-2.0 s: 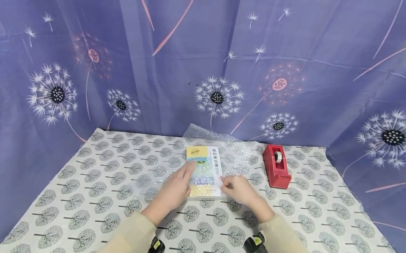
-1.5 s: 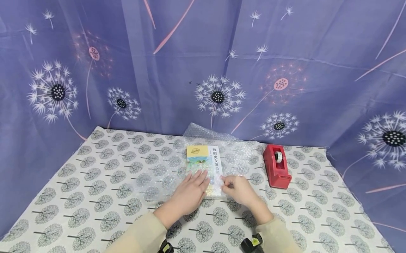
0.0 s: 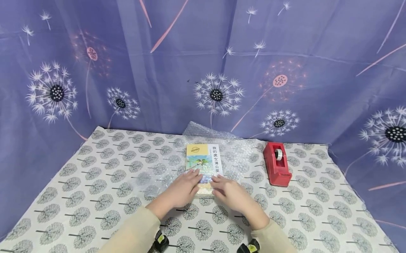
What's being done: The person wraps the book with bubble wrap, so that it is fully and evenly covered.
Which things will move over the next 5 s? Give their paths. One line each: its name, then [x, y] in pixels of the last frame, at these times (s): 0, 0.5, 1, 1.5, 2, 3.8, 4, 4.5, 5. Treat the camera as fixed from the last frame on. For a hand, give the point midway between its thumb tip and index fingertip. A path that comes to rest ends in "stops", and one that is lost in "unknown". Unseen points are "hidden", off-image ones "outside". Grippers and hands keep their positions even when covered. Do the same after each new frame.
clear bubble wrap sheet: [203, 164] [202, 164] [202, 164] [203, 164] [203, 163] [206, 162] [207, 162] [212, 161] [215, 160]
left hand: [203, 181] [183, 176] [168, 175] [155, 178] [157, 185] [173, 158] [174, 158] [179, 160] [191, 158]

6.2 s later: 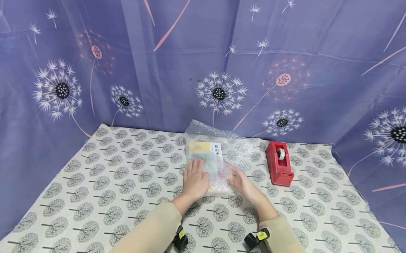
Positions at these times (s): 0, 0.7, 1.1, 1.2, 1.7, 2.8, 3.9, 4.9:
clear bubble wrap sheet: [219, 157] [219, 158] [219, 157] [219, 157] [220, 158] [219, 158] [210, 158] [205, 158]
right hand: [232, 164] [236, 161] [236, 161] [237, 161] [255, 156] [248, 159] [238, 151] [222, 153]

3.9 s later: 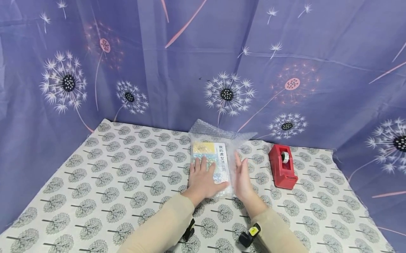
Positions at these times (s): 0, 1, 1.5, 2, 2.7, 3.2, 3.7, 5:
right hand: [244, 153] [228, 154] [220, 156] [218, 158] [221, 158] [222, 164] [217, 163] [214, 152]

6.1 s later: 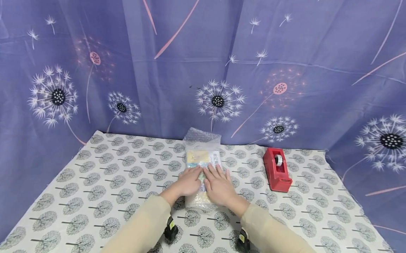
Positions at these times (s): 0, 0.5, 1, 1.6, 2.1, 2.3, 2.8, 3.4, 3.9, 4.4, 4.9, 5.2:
clear bubble wrap sheet: [203, 168] [203, 168] [203, 169] [202, 170] [203, 169] [203, 169] [203, 169] [203, 172] [203, 176] stops
left hand: [203, 172] [201, 168] [201, 160] [199, 155] [196, 145] [194, 140] [199, 135] [206, 136] [209, 151] [209, 162] [209, 166] [207, 170]

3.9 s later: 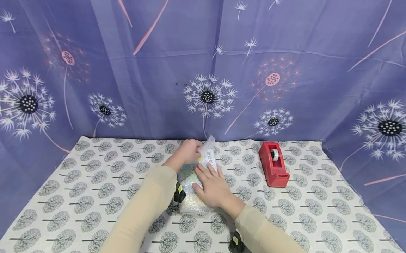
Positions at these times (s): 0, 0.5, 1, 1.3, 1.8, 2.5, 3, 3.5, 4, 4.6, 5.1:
left hand: [202, 150] [203, 162] [202, 166] [201, 170] [200, 162] [199, 167] [199, 170] [199, 170] [198, 172] [198, 173] [196, 181]

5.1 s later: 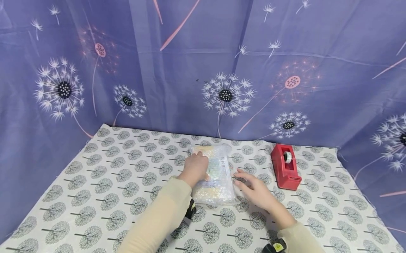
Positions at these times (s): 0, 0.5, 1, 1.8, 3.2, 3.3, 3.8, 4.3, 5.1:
right hand: [237, 179] [252, 180] [267, 180] [302, 174] [293, 176] [293, 176] [293, 177] [292, 170] [298, 166]

